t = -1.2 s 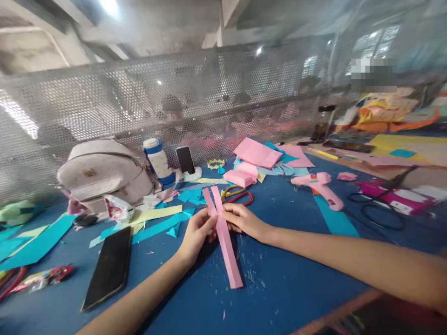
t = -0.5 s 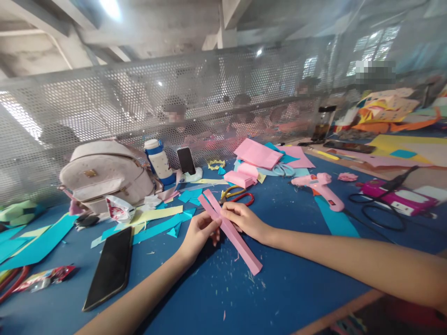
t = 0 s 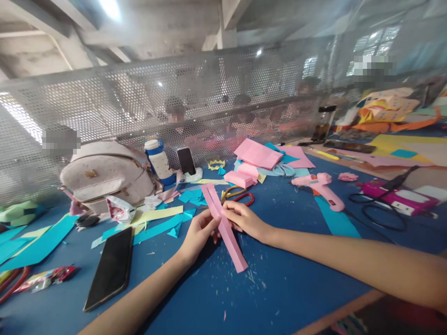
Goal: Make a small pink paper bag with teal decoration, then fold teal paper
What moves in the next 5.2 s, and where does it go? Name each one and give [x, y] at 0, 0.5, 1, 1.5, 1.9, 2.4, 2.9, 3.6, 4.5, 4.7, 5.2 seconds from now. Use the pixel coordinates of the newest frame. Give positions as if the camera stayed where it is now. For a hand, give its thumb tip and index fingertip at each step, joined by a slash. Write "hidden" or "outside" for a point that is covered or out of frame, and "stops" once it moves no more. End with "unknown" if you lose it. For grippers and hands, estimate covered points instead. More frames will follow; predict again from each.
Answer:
narrow pink paper strip: [228, 227] [228, 229] [228, 220] [225, 220] [227, 222] [227, 223] [227, 220] [222, 216] [218, 211] [217, 210] [218, 193]
narrow pink paper strip: [223, 230] [223, 231] [223, 225] [220, 223] [223, 228] [221, 227] [222, 225] [217, 220] [211, 212] [213, 214] [211, 196]
left hand: [222, 215]/[224, 218] [222, 216]/[224, 216] [222, 215]/[220, 219] [222, 215]/[221, 219] [222, 217]/[220, 221] [220, 215]/[221, 223] [221, 215]/[224, 221] [217, 212]/[220, 220] [224, 217]/[224, 227] [223, 217]/[223, 223] [220, 217]/[223, 210]
right hand: [220, 211]/[226, 219] [219, 213]/[225, 219] [220, 211]/[226, 219] [220, 213]/[223, 219] [220, 215]/[224, 221] [219, 212]/[224, 224] [220, 210]/[221, 219] [219, 212]/[225, 222] [219, 213]/[227, 222] [218, 214]/[226, 223] [231, 194]/[231, 200]

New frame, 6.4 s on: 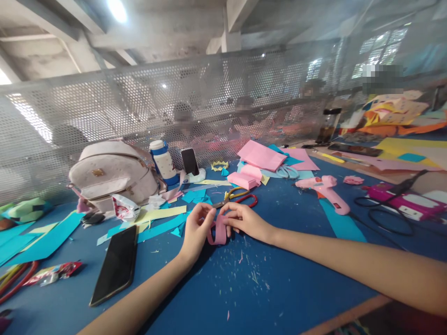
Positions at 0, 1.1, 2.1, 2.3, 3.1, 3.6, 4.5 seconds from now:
narrow pink paper strip: [222, 232] [224, 232] [223, 228] [224, 227] [226, 225] [225, 221] [227, 214]
narrow pink paper strip: [214, 238] [217, 235] [217, 231] [217, 230] [219, 230] [221, 228] [219, 225]
left hand: [216, 209]/[214, 213] [222, 216]/[221, 218] [222, 215]/[221, 217] [223, 215]/[221, 217] [225, 216]/[222, 219] [223, 215]/[222, 217] [222, 215]/[221, 220]
right hand: [220, 220]/[220, 217] [223, 215]/[226, 217] [222, 214]/[228, 218] [223, 213]/[228, 217] stops

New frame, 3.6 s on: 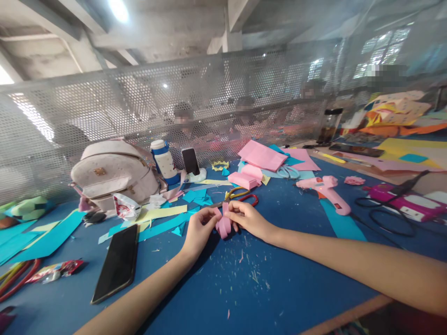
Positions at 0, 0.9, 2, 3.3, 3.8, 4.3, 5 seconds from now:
narrow pink paper strip: [226, 221] [228, 213] [222, 208] [228, 236] [217, 247] [214, 228] [214, 239]
narrow pink paper strip: [221, 227] [220, 224] [181, 200] stops
left hand: [224, 214]/[223, 216] [223, 214]/[221, 219] [222, 216]/[224, 220] [217, 235]/[216, 246] [196, 251]/[193, 263] [196, 247]/[194, 254] [201, 252]/[199, 256]
right hand: [223, 212]/[229, 216] [225, 210]/[231, 214] [237, 188]/[234, 192] [240, 231]/[241, 233] [244, 229]/[256, 239] [241, 237]/[243, 241] [229, 237]/[236, 249]

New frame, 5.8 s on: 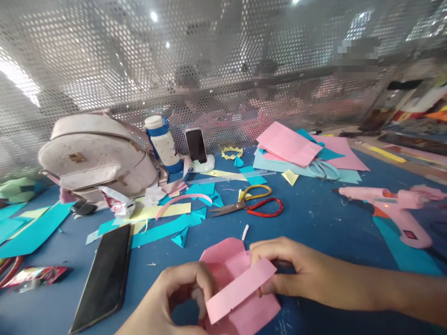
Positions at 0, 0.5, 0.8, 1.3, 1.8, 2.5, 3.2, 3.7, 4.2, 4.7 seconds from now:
narrow pink paper strip: [241, 289] [229, 281] [233, 283] [233, 309] [247, 296] [234, 285] [248, 302] [239, 295] stops
left hand: outside/[209, 312] [246, 315]/[239, 297] [257, 317]/[256, 320] outside outside outside/[248, 318] outside outside/[226, 310] [217, 317]/[218, 323] [223, 306]/[221, 314]
right hand: [257, 291]/[268, 291] [253, 286]/[254, 312] [264, 322]/outside outside outside/[265, 331] [258, 332]/[257, 320] [257, 295]/[240, 279] outside/[262, 301] [264, 312]/[262, 290] [261, 305]/[259, 286]

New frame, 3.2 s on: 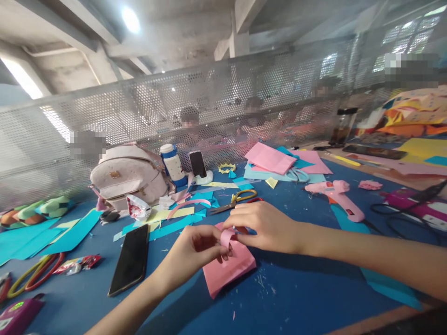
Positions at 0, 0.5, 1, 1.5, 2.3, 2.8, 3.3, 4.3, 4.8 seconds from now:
narrow pink paper strip: [226, 236] [222, 237] [226, 252] [226, 251] [225, 237] [223, 227] [228, 239] [228, 248] [227, 248]
left hand: [233, 248]/[232, 250] [218, 257]/[215, 248] [213, 265]/[213, 267] [216, 256]/[214, 262] [217, 248]/[220, 250] [218, 236]/[216, 239] [220, 245]/[225, 242] [224, 264]/[222, 256] [223, 262]/[223, 256]
right hand: [233, 236]/[224, 231] [237, 249]/[236, 242] [241, 254]/[242, 247] [240, 252]/[241, 248] [237, 246]/[237, 244] [235, 240]/[236, 237] [245, 251]/[243, 242] [243, 257]/[240, 246] [241, 255]/[237, 243]

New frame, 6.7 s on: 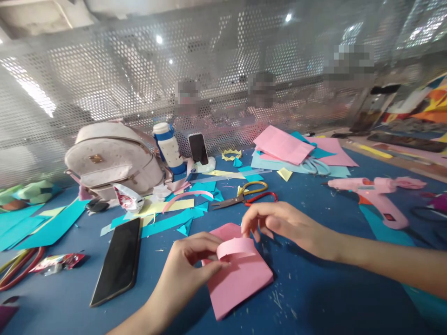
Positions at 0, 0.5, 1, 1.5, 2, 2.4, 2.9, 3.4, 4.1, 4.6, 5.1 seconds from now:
narrow pink paper strip: [235, 247] [244, 266] [240, 274] [228, 269] [206, 264] [218, 262] [218, 262] [217, 260] [222, 256] [225, 253] [224, 249]
left hand: [230, 260]/[233, 258] [230, 276]/[236, 274] [232, 276]/[231, 257] [223, 254]/[223, 244] [215, 245]/[215, 241] [216, 243]/[214, 236] [218, 244]/[215, 240] [217, 246]/[213, 243] [223, 256]/[222, 257] [218, 250]/[221, 249] [213, 243]/[214, 246]
right hand: [260, 224]/[244, 233] [246, 261]/[241, 272] [233, 270]/[231, 264] [223, 253]/[233, 262] [217, 254]/[216, 249] [230, 260]/[222, 254] [232, 250]/[223, 248] [225, 245]/[217, 244] [231, 240]/[220, 242] [236, 238]/[221, 240] [225, 245]/[223, 247]

